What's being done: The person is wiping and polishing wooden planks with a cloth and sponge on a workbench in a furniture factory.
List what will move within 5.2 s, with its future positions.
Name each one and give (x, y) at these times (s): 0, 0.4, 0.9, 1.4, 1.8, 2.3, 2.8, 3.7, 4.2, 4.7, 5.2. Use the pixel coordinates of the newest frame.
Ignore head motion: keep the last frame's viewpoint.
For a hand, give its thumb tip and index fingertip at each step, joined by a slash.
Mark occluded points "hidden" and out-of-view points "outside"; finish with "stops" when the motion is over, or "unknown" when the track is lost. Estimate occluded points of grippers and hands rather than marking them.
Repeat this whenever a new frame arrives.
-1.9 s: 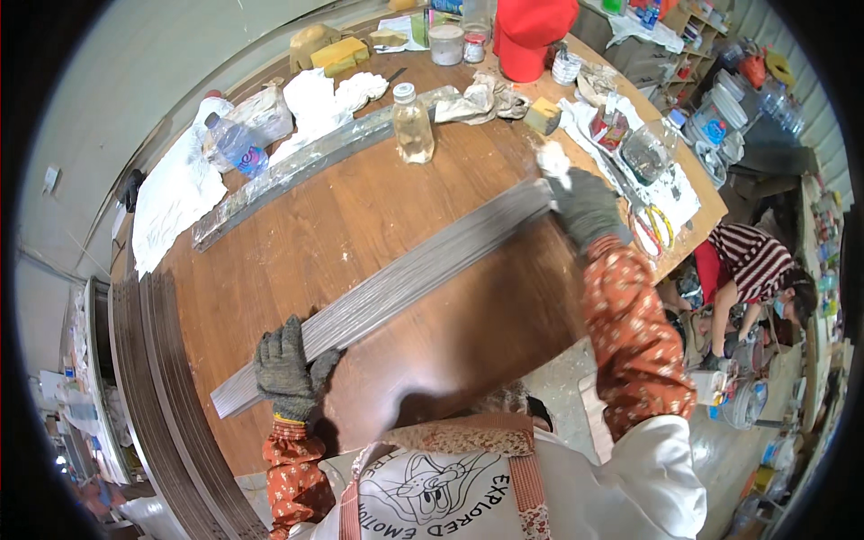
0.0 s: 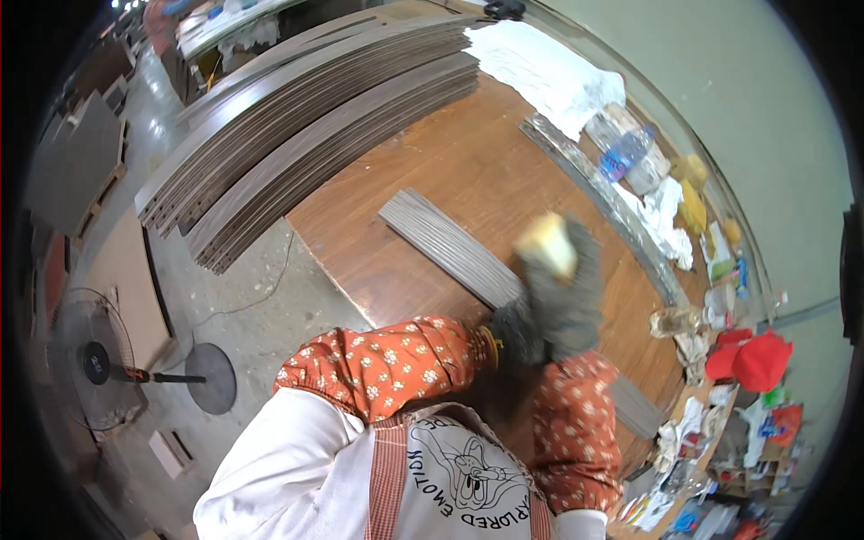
grey wood-grain plank: (520, 300) (491, 278) (516, 286) (480, 278) (582, 361) (551, 346) (557, 343) (551, 335) (541, 334) (543, 330) (557, 334)
white wiping cloth: (667, 443) (667, 443) (667, 443) (667, 443) (667, 443) (667, 443) (667, 443) (675, 428) (631, 383) (654, 405) (654, 437)
pale yellow sponge: (545, 244) (404, 169) (477, 150) (404, 176) (422, 165) (664, 413) (657, 431) (679, 403) stops
left hand: (550, 340)/(562, 312) (570, 313)/(571, 292) (593, 322)/(586, 304) (558, 289)/(544, 279) (524, 329)/(515, 314) (562, 343)/(564, 311) (555, 330)/(558, 300) (528, 347)/(557, 302) (517, 346)/(543, 296) (522, 349)/(546, 301) (532, 348)/(551, 302)
right hand: (539, 261)/(575, 229) (399, 190)/(398, 148) (458, 168)/(472, 119) (401, 186)/(401, 141) (429, 188)/(436, 145) (658, 405)/(683, 411) (651, 426)/(673, 433) (660, 435)/(680, 432) (597, 393)/(627, 381) (627, 410)/(646, 402) (637, 432)/(640, 430)

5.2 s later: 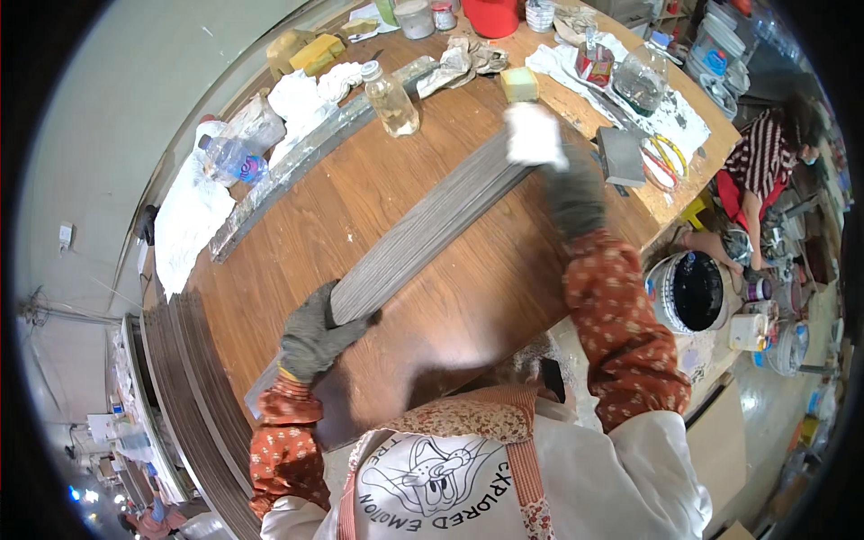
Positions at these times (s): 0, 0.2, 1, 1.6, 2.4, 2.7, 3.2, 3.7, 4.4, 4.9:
grey wood-grain plank: (394, 256) (400, 255) (400, 255) (400, 255) (381, 277) (381, 299) (379, 294) (378, 275) (400, 249) (400, 249)
white wiping cloth: (535, 136) (567, 144) (530, 138) (538, 105) (479, 141) (357, 259) (363, 259) (405, 219) (549, 151) (567, 155)
small clear bottle of yellowish liquid: (390, 101) (390, 101) (440, 117) (471, 122) (385, 118) stops
left hand: (362, 320)/(330, 285) (321, 259)/(316, 241) (438, 135)/(417, 95) (449, 144)/(444, 100) (383, 301)/(357, 239) (380, 313)/(347, 267) (381, 310)/(347, 264) (379, 309)/(343, 265) (355, 264)/(341, 238) (406, 110)/(372, 97)
right hand: (528, 161)/(529, 153) (580, 150)/(565, 146) (555, 131)/(515, 124) (526, 130)/(518, 120) (482, 169)/(497, 145) (395, 276)/(387, 254) (407, 271)/(398, 241) (431, 241)/(425, 210) (557, 151)/(553, 158) (555, 182)/(556, 132)

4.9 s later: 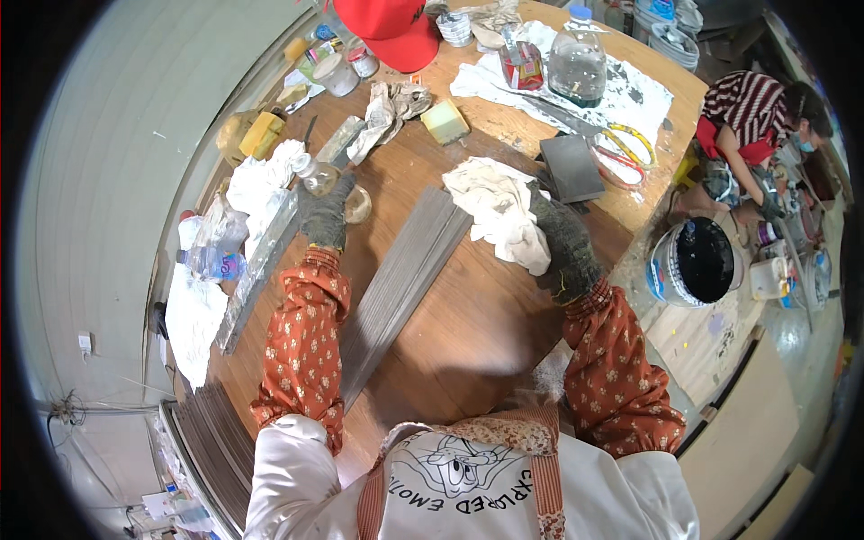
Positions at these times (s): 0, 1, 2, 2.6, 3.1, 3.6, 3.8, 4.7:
grey wood-grain plank: (385, 304) (385, 304) (375, 332) (370, 342) (369, 351) (369, 337) (351, 366) (343, 375)
white wiping cloth: (497, 209) (419, 200) (415, 219) (372, 297) (363, 311) (347, 288) (426, 162) (297, 415)
left hand: (352, 174)/(320, 167) (379, 198)/(337, 169) (385, 360)/(354, 327) (384, 358)/(353, 324) (385, 362)/(351, 327) (380, 357)/(352, 326) (377, 356)/(355, 324) (328, 431)/(296, 423)
right hand: (498, 235)/(488, 178) (422, 211)/(425, 204) (419, 259)/(430, 245) (397, 308)/(400, 293) (396, 320)/(389, 303) (380, 286)/(380, 277) (436, 170)/(454, 161) (317, 417)/(302, 399)

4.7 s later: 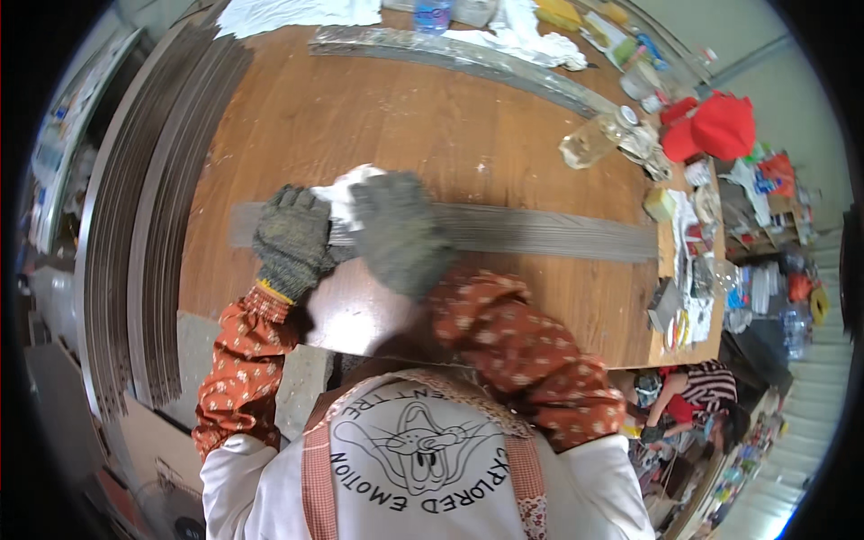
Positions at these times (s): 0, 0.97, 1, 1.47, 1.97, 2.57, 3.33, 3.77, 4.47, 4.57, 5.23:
grey wood-grain plank: (452, 227) (422, 228) (420, 229) (396, 220) (386, 220) (365, 216) (326, 224) (335, 222) (328, 223) (336, 225) (347, 220)
white wiping cloth: (346, 197) (605, 101) (603, 101) (642, 126) (638, 146) (547, 58) (239, 196) (397, 184) (226, 174) (235, 180) (513, 187)
small clear bottle of yellowish liquid: (595, 139) (588, 136) (586, 139) (596, 111) (593, 108) (586, 121) stops
left hand: (356, 246)/(330, 201) (370, 261)/(350, 221) (368, 261)/(348, 223) (355, 258)/(339, 219) (345, 249)/(332, 215) (323, 245)/(305, 214) (333, 251)/(322, 212) (333, 251)/(319, 213) (341, 251)/(322, 211) (340, 246)/(324, 209) (239, 193)/(228, 170)
right hand: (367, 224)/(375, 191) (612, 107)/(624, 89) (609, 108)/(619, 88) (653, 119)/(646, 101) (632, 165)/(625, 153) (533, 80)/(553, 47) (260, 191)/(247, 178) (424, 200)/(398, 177) (239, 182)/(232, 166) (254, 176)/(247, 158) (536, 223)/(529, 180)

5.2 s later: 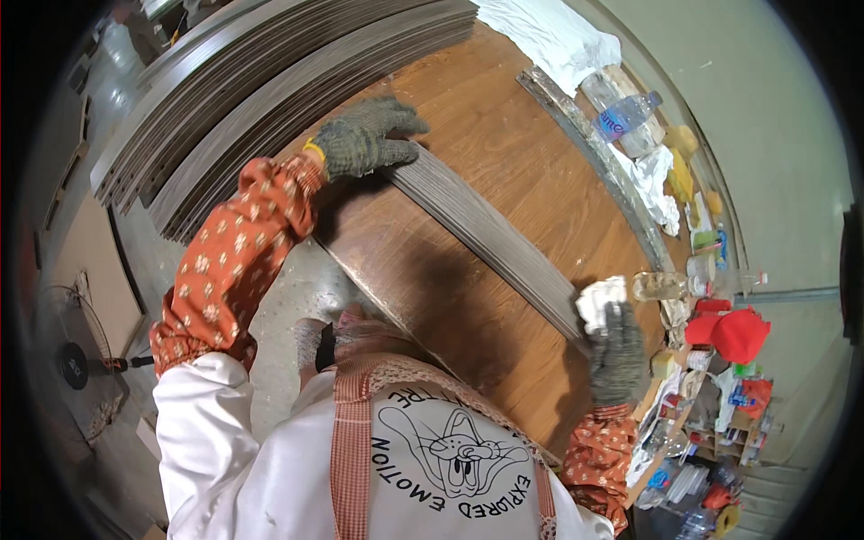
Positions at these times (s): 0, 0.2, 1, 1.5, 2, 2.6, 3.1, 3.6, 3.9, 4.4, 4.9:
grey wood-grain plank: (510, 250) (508, 249) (516, 262) (539, 294) (544, 290) (560, 303) (527, 269) (525, 249) (541, 228) (409, 87) (231, 227)
white wiping cloth: (599, 302) (559, 273) (467, 194) (523, 254) (627, 367) (638, 380) (625, 395) (670, 376) (653, 334) (472, 222) (461, 241)
left hand: (413, 144)/(415, 116) (416, 158)/(424, 155) (405, 157)/(429, 159) (403, 144)/(412, 144) (440, 204)/(473, 157) (502, 277)/(536, 230) (517, 282)/(533, 240) (527, 264)/(548, 236) (536, 253)/(537, 202) (391, 84)/(411, 49) (120, 266)/(153, 105)
right hand: (598, 336)/(612, 305) (530, 312)/(547, 278) (444, 234)/(449, 199) (490, 286)/(510, 258) (600, 369)/(624, 356) (616, 387)/(635, 375) (622, 393)/(621, 388) (657, 387)/(667, 395) (650, 343)/(659, 346) (473, 263)/(477, 227) (495, 260)/(448, 236)

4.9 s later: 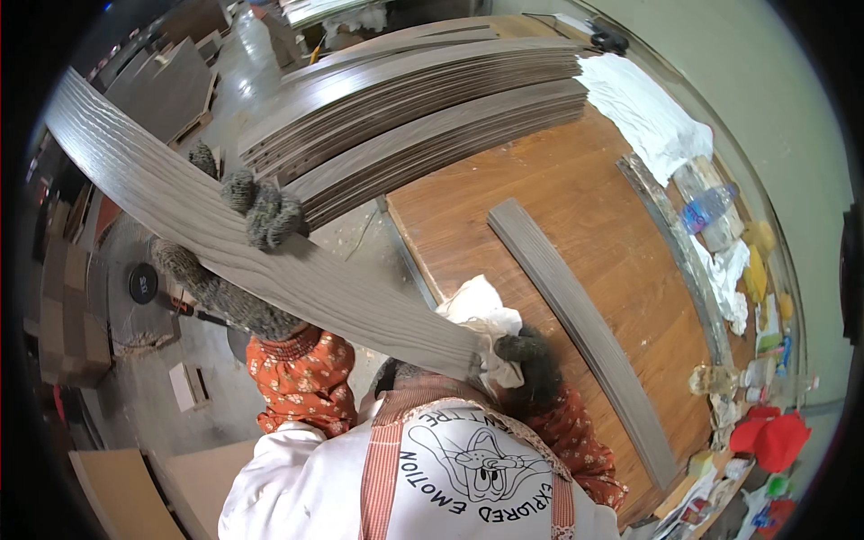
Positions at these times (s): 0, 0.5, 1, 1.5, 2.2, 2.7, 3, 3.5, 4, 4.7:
grey wood-grain plank: (243, 254) (203, 221) (275, 147) (252, 144) (265, 135) (374, 85) (480, 97) (481, 98) (446, 104) (498, 123)
white wiping cloth: (482, 317) (491, 140) (424, 145) (349, 184) (435, 136) (428, 212) (513, 250) (587, 340) (610, 384) (670, 450)
left hand: (161, 254)/(200, 156) (267, 261)/(236, 239) (298, 238)/(279, 214) (297, 242)/(282, 214) (301, 237)/(283, 208) (306, 239)/(289, 194) (386, 174)/(376, 125) (423, 137)/(412, 126) (415, 105)/(412, 76) (576, 362)/(610, 324)
right hand: (508, 345)/(475, 309) (486, 169)/(492, 146) (415, 185)/(414, 145) (338, 218)/(337, 190) (409, 175)/(409, 137) (413, 262)/(398, 226) (501, 286)/(508, 247) (570, 372)/(587, 348) (579, 416)/(610, 396) (643, 460)/(666, 447)

